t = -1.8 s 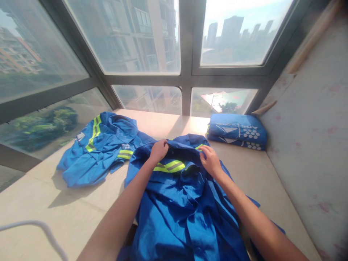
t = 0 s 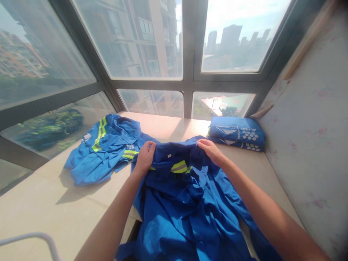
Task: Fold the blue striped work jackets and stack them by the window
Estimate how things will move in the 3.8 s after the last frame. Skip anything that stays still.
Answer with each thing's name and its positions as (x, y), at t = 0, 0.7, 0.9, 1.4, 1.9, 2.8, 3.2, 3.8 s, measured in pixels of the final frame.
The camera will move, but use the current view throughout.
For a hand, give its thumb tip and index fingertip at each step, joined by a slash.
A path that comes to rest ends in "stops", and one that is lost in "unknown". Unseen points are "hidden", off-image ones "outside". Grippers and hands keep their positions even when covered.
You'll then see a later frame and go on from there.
blue work jacket with yellow stripes: (184, 197) (188, 200) (188, 200) (189, 201) (188, 199) (190, 205) stops
left hand: (157, 144)/(157, 147) (151, 164)/(152, 166) (161, 173)/(161, 171) (152, 149)/(153, 149) (156, 148)/(156, 147) (169, 184)/(167, 191) (165, 181)/(161, 190) (158, 175)/(158, 179)
right hand: (196, 143)/(197, 147) (204, 150)/(204, 151) (203, 149)/(202, 151) (203, 146)/(203, 147) (208, 140)/(207, 142) (201, 172)/(203, 172) (200, 164)/(203, 165) (205, 165)/(204, 166)

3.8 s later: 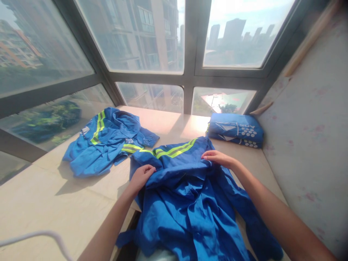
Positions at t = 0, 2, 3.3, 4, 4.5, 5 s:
blue work jacket with yellow stripes: (188, 197) (181, 163) (181, 161) (181, 158) (181, 161) (182, 165)
left hand: (157, 168)/(156, 172) (159, 140)/(158, 137) (145, 176)/(148, 168) stops
right hand: (203, 159)/(202, 160) (202, 125)/(200, 118) (197, 171)/(195, 161) (206, 169)/(200, 162) (207, 168)/(203, 158) (209, 171)/(207, 161)

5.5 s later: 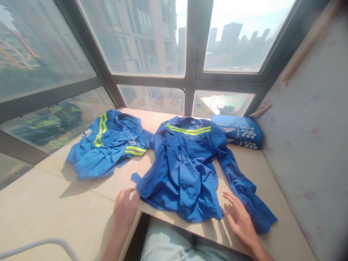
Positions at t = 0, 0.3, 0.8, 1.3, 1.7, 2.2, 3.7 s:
left hand: (135, 193)/(136, 191) (138, 196)/(137, 190) (145, 188)/(142, 175) (147, 184)/(140, 173) (148, 183)/(139, 170) (126, 179)/(123, 164) (149, 193)/(151, 182)
right hand: (227, 210)/(222, 196) (219, 214)/(217, 199) (216, 219)/(211, 198) (228, 200)/(221, 194) (230, 197)/(223, 192) (257, 191)/(250, 185) (253, 201)/(246, 193)

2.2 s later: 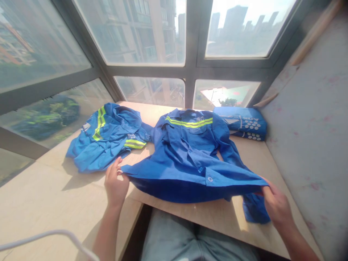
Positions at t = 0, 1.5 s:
left hand: (125, 172)/(122, 157) (149, 185)/(151, 174)
right hand: (260, 183)/(252, 176) (255, 193)/(248, 185)

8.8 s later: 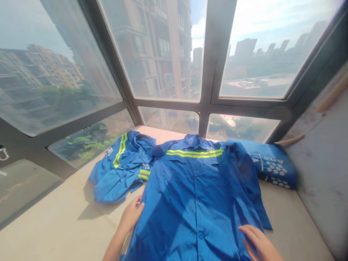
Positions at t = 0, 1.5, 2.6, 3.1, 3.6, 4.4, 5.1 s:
blue work jacket with yellow stripes: (196, 199) (194, 184) (194, 182) (196, 190) (195, 184) (192, 176) (198, 190)

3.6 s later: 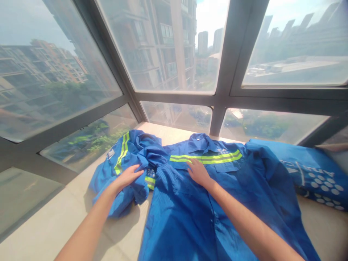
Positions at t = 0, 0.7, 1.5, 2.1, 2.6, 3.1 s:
blue work jacket with yellow stripes: (211, 199) (208, 191) (217, 208) (213, 191) (215, 196) (216, 213)
left hand: (150, 174)/(149, 173) (124, 167)/(128, 159) (170, 223)/(171, 217) (168, 161)/(170, 163) (162, 173)/(160, 168) (176, 228)/(171, 222)
right hand: (191, 170)/(188, 165) (184, 156)/(184, 150) (210, 213)/(208, 202) unknown

